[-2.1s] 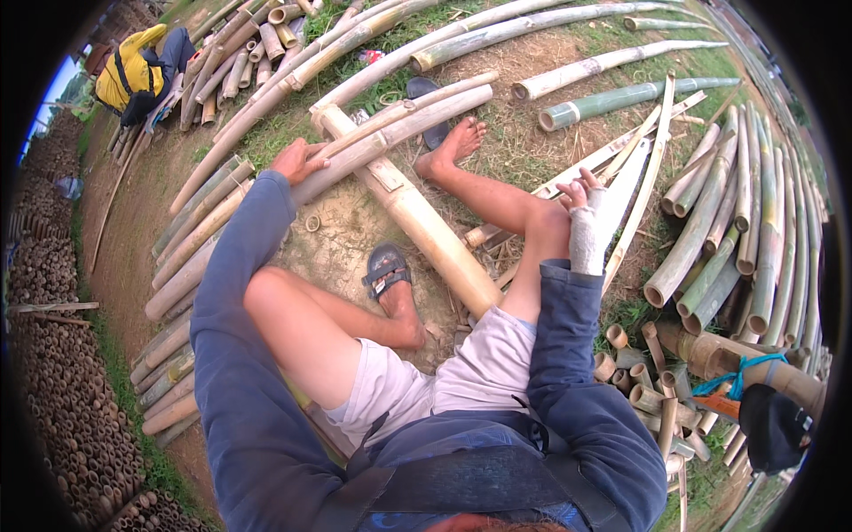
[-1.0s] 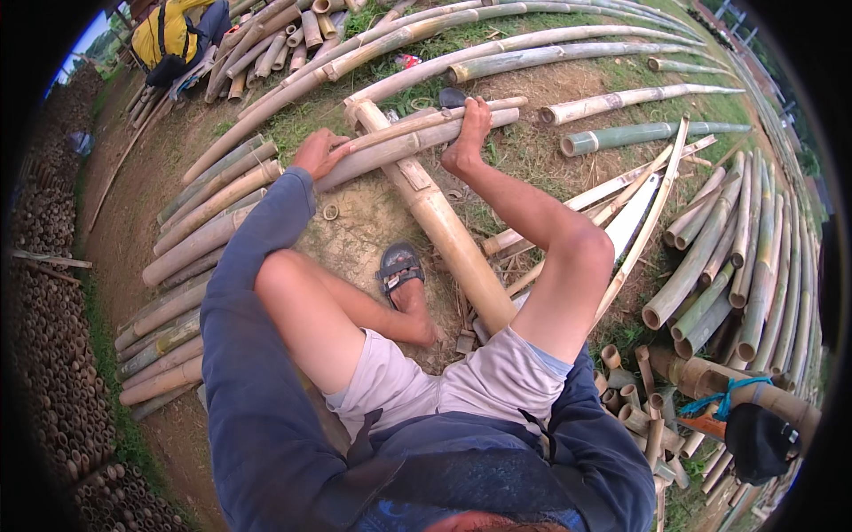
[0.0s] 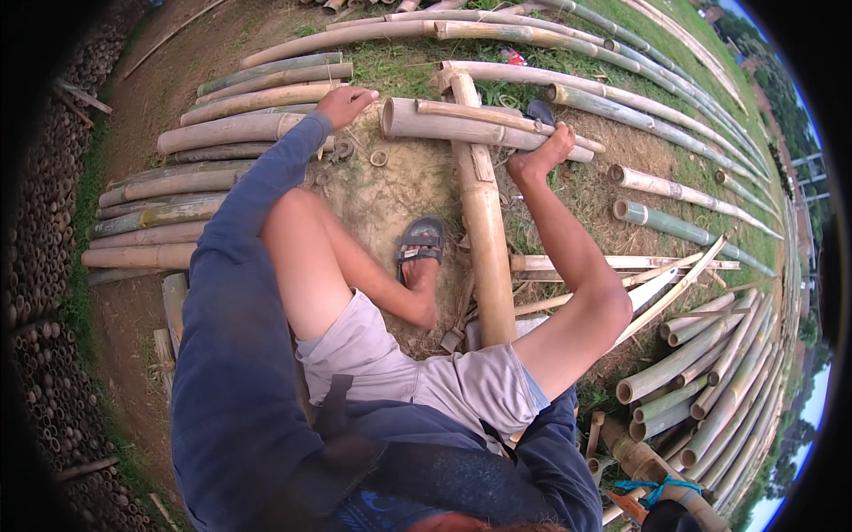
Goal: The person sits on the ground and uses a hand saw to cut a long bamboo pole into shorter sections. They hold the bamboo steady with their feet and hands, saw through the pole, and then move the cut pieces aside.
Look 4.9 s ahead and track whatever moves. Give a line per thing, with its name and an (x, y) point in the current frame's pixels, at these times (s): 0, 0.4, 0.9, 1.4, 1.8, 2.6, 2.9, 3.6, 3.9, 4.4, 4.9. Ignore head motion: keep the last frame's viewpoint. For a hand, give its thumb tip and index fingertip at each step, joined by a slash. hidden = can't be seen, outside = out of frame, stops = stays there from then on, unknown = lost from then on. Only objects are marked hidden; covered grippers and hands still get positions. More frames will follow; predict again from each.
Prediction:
hand saw with black and yellow handle: hidden (655, 333) (508, 154) (437, 154) (434, 115) (426, 117) (445, 123) (449, 129) (450, 142) (446, 119) (454, 161)
thick pale bamboo section: (482, 130) (482, 130) (490, 136) (495, 135) (497, 133) (500, 134) (508, 132) (502, 130) stops
left hand: (376, 95)/(370, 96) (383, 88)/(378, 92) (393, 80)/(390, 94) (396, 87)/(389, 98) (390, 88)/(385, 99) (386, 90)/(388, 102) (399, 102)/(401, 108) (406, 101)/(404, 110) stops
right hand: (569, 125)/(563, 117) (658, 343)/(659, 338) (511, 242)/(511, 237) (427, 228)/(445, 217) (422, 170)/(436, 160) (415, 176)/(431, 161) (438, 178)/(455, 168) (444, 181)/(463, 167) (451, 208)/(464, 187) (443, 174)/(457, 151) (459, 231)/(472, 205)

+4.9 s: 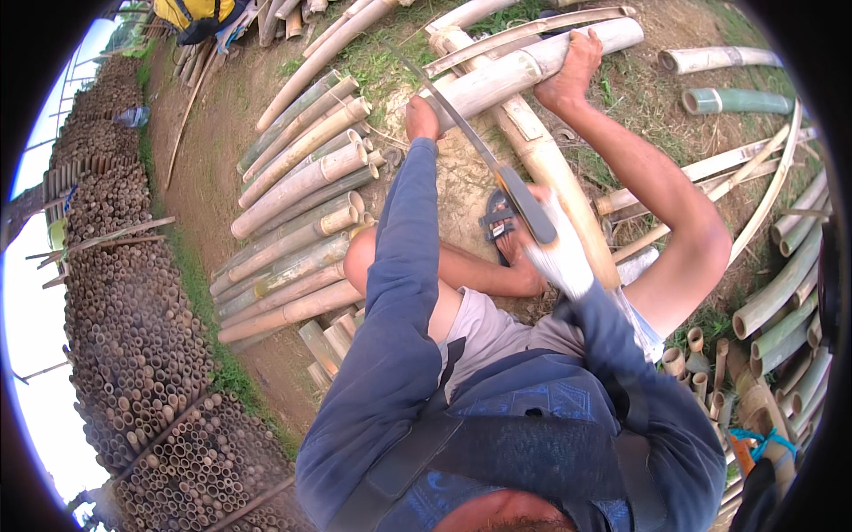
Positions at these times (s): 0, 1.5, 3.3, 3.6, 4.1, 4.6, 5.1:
hand saw with black and yellow handle: (482, 152) (485, 161) (514, 207) (441, 107) (483, 155) (520, 211) (521, 216)
thick pale bamboo section: (522, 69) (520, 68) (509, 78) (512, 71) (511, 73) (506, 80) (516, 73)
right hand: (518, 220)/(520, 190) (514, 230)/(517, 202) (524, 259)/(529, 233) (472, 173)/(476, 147) (511, 223)/(511, 198) (547, 292)/(551, 258) (547, 292)/(555, 264)

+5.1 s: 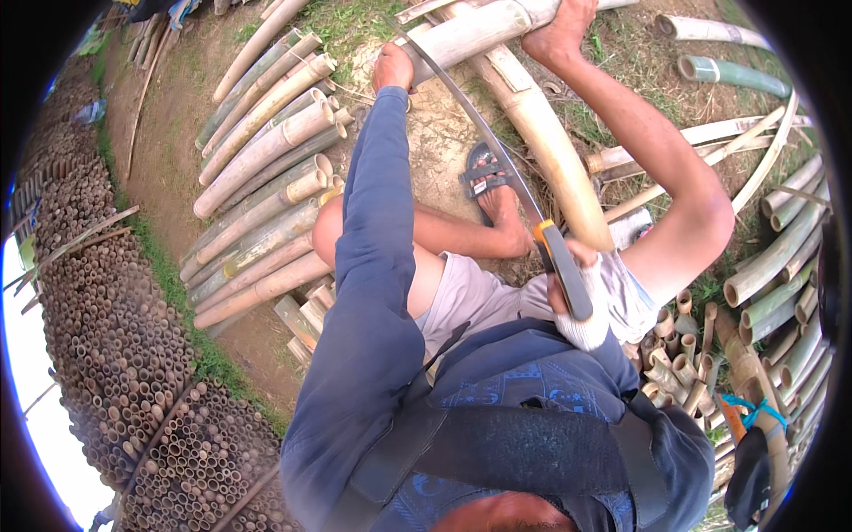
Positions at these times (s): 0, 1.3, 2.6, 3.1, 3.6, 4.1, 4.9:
hand saw with black and yellow handle: (513, 173) (509, 165) (504, 161) (516, 183) (498, 151) (471, 113) (507, 173)
thick pale bamboo section: (499, 23) (478, 28) stops
right hand: (542, 256)/(553, 226) (544, 249)/(553, 214) (542, 233)/(544, 196) (545, 261)/(550, 224) (528, 228)/(531, 188) (508, 189)/(511, 150) (551, 258)/(554, 219)

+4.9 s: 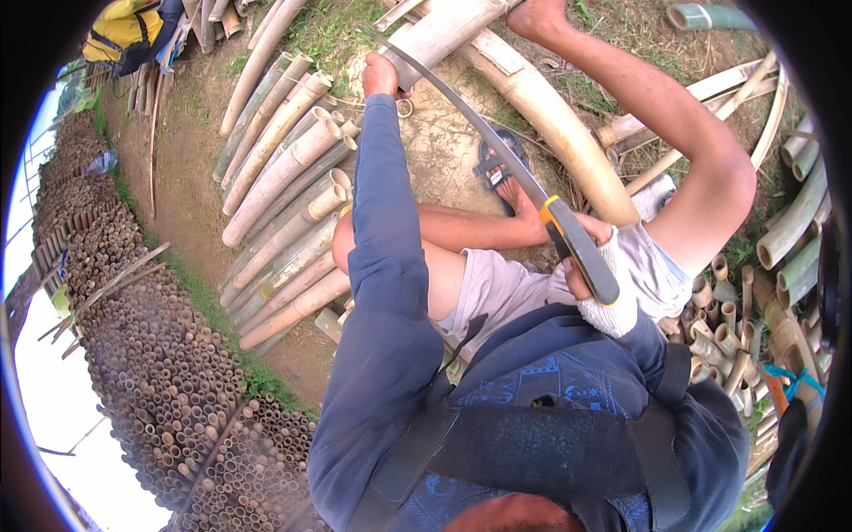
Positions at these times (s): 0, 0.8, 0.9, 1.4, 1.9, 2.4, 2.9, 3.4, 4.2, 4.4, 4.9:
hand saw with black and yellow handle: (511, 162) (404, 57) (416, 66) (401, 51) (443, 85) (501, 147) (520, 173) (498, 141) (483, 129) (425, 72) (425, 76)
thick pale bamboo section: (455, 21) (470, 9) (473, 11) (484, 1) (470, 10) (470, 12) (468, 12) (464, 15) (465, 12) (464, 11) (474, 7)
right hand: (570, 243)/(566, 202) (453, 121)/(447, 79) (468, 128)/(461, 85) (451, 105)/(443, 66) (489, 145)/(483, 104) (553, 223)/(546, 182) (565, 248)/(558, 212) (546, 212)/(544, 177) (528, 198)/(526, 162) (470, 137)/(469, 102) (477, 144)/(473, 106)

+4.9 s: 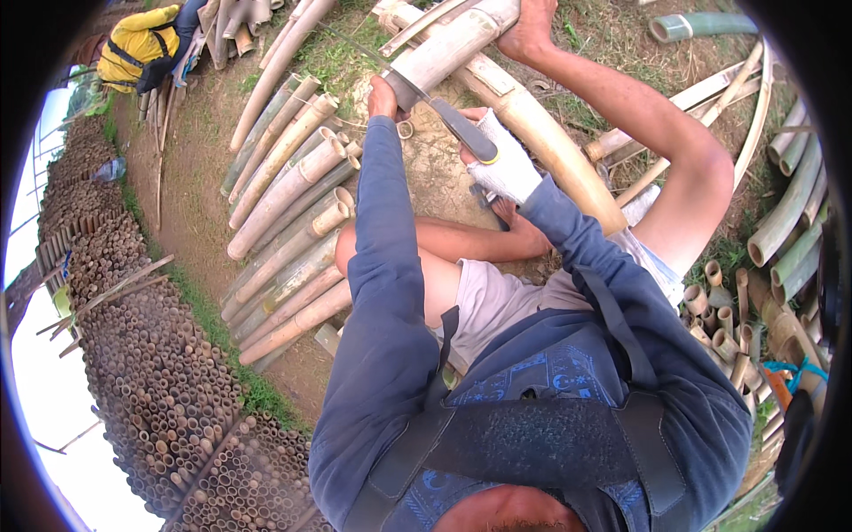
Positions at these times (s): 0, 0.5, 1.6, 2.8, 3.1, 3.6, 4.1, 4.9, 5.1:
hand saw with black and yellow handle: (423, 97) (408, 82) (515, 181) (515, 186) (415, 89) (426, 100) (470, 140) (425, 97) (453, 118)
thick pale bamboo section: (470, 33) (484, 22) (481, 25) (479, 28) (480, 24) (480, 25) (472, 31) (483, 23) (484, 23)
left hand: (372, 76)/(396, 87) (372, 72)/(382, 84) (375, 80)/(388, 93) (374, 79)/(383, 95) (371, 78)/(383, 96) (372, 79)/(384, 97) (372, 80)/(381, 98) (376, 81)/(384, 96) (382, 80)/(388, 90)
right hand: (471, 160)/(467, 125) (447, 135)/(452, 95) (571, 260)/(574, 228) (554, 258)/(555, 221) (464, 148)/(459, 123) (481, 165)/(480, 132) (519, 212)/(519, 175) (476, 159)/(473, 127) (480, 162)/(479, 131)

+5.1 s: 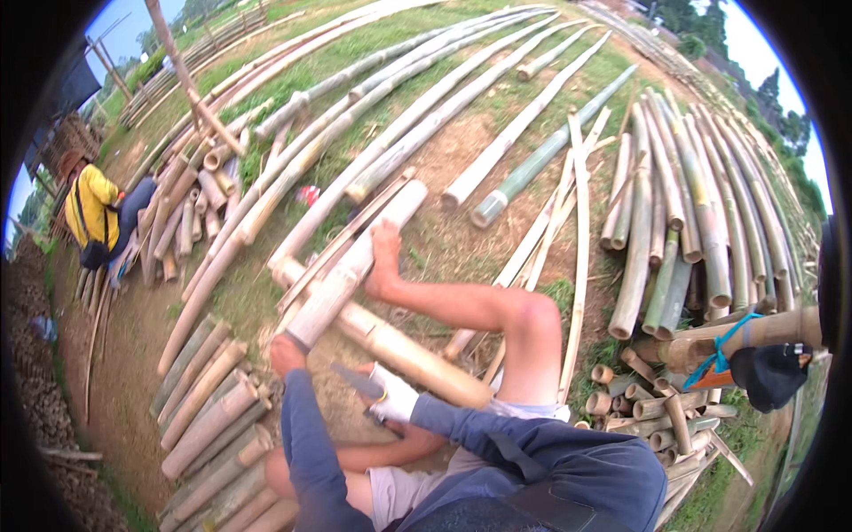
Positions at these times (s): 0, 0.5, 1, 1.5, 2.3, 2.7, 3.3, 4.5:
hand saw with black and yellow handle: (333, 364) (323, 358) (309, 347) (364, 391) (342, 375) (377, 394) (390, 412) (370, 391)
right hand: (360, 394)/(354, 370) (347, 387)/(345, 365) (340, 381)/(339, 353) (427, 438)/(415, 405) (390, 413)/(374, 381) (436, 437)/(419, 407) (414, 423)/(401, 402) (392, 414)/(379, 394)

